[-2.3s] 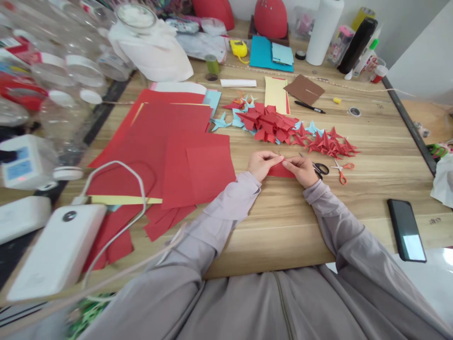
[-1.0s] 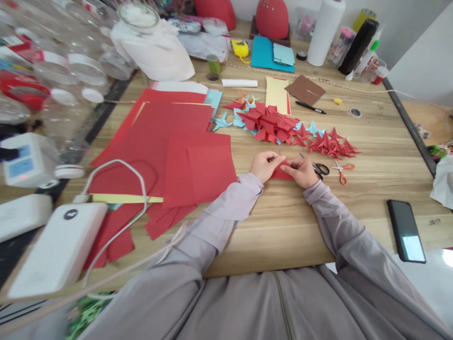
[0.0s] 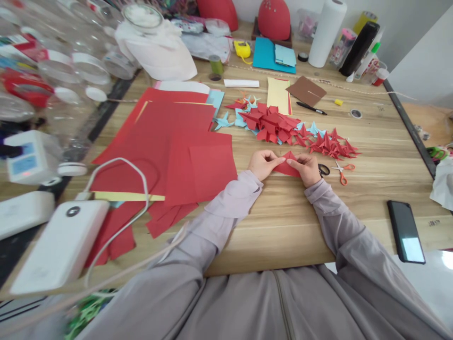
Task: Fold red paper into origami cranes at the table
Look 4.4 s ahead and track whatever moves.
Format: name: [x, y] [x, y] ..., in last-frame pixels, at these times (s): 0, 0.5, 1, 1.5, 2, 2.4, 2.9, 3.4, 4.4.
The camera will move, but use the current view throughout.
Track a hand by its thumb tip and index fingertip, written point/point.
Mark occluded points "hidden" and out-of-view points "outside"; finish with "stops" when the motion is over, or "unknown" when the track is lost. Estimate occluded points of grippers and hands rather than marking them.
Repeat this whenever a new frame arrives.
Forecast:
small folded red paper: [287, 165] [287, 164] [287, 166] [287, 164] [288, 162] [288, 160] [287, 173] [287, 176] [286, 164]
left hand: [287, 158]/[277, 165] [279, 148]/[268, 163] [287, 162]/[283, 167] [285, 156]/[273, 164] [282, 152]/[273, 161] [271, 141]/[271, 154] [290, 163]/[285, 165] [291, 166]/[285, 169] [284, 153]/[273, 161]

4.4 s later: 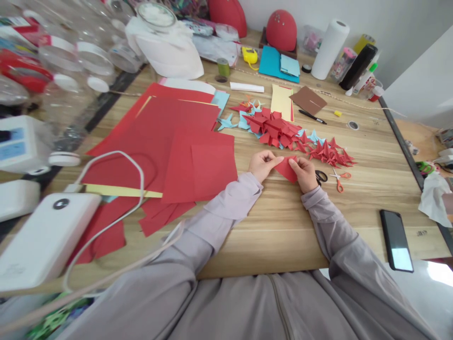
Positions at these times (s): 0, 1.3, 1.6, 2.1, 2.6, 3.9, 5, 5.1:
small folded red paper: [286, 169] [286, 169] [286, 168] [279, 177] [277, 176] [277, 171] [279, 178] [279, 178]
left hand: [285, 158]/[274, 165] [285, 159]/[280, 163] [282, 155]/[282, 161] [289, 167]/[285, 164] [285, 163]/[283, 164] [283, 157]/[279, 158] [289, 166]/[285, 167] [289, 165]/[286, 168]
right hand: [290, 160]/[292, 167] [289, 160]/[289, 166] [291, 159]/[289, 164] [281, 170]/[286, 176] [284, 167]/[284, 175] [282, 168]/[283, 171] [280, 173]/[284, 178] [279, 174]/[284, 177]

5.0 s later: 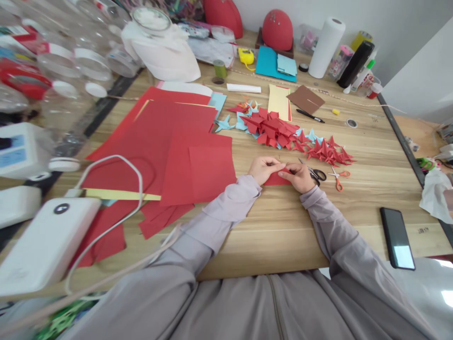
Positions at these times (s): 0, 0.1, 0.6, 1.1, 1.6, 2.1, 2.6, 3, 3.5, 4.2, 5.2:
small folded red paper: [277, 178] [277, 178] [285, 170] [286, 169] [292, 162] [276, 180] [277, 172] [278, 169] [277, 172] [281, 172] [280, 174]
left hand: [286, 165]/[284, 167] [287, 164]/[284, 167] [285, 162]/[283, 165] [286, 166]/[281, 172] [277, 154]/[270, 162] [287, 166]/[281, 170] [279, 156]/[275, 163] [277, 154]/[275, 160] [280, 156]/[275, 164] [284, 165]/[284, 158] [282, 162]/[283, 160]
right hand: [278, 173]/[283, 177] [277, 174]/[282, 177] [285, 164]/[285, 167] [285, 164]/[286, 167] [297, 156]/[296, 158] [277, 172]/[280, 176] [288, 162]/[282, 170] [294, 158]/[288, 170] [286, 162]/[288, 177] [285, 166]/[286, 168] [286, 165]/[283, 172]

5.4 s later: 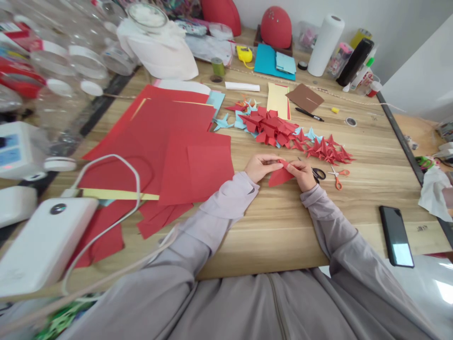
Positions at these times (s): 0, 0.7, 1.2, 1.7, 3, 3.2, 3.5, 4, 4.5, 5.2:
right hand: [285, 165]/[283, 171] [283, 168]/[285, 172] [285, 167]/[286, 169] [283, 169]/[285, 160] stops

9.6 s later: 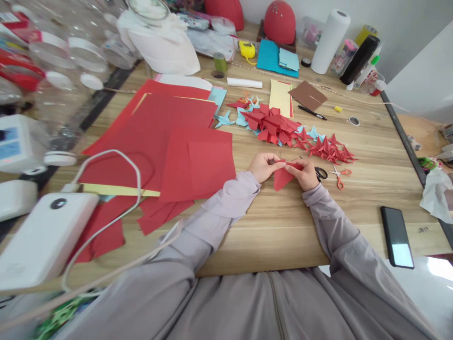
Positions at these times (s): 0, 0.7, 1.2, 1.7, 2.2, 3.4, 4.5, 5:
small folded red paper: [283, 176] [284, 172] [286, 168] [290, 157] [293, 157] [289, 150] [285, 151] [285, 150]
left hand: [288, 165]/[282, 167] [286, 160]/[282, 164] [284, 155]/[279, 159] [284, 156]/[279, 160] [287, 160]/[284, 167] stops
right hand: [284, 166]/[285, 167] [292, 160]/[286, 166] [297, 155]/[291, 162] [285, 163]/[285, 160] [283, 164]/[289, 157] [290, 159]/[294, 156] [287, 163]/[289, 160] [288, 160]/[287, 157]

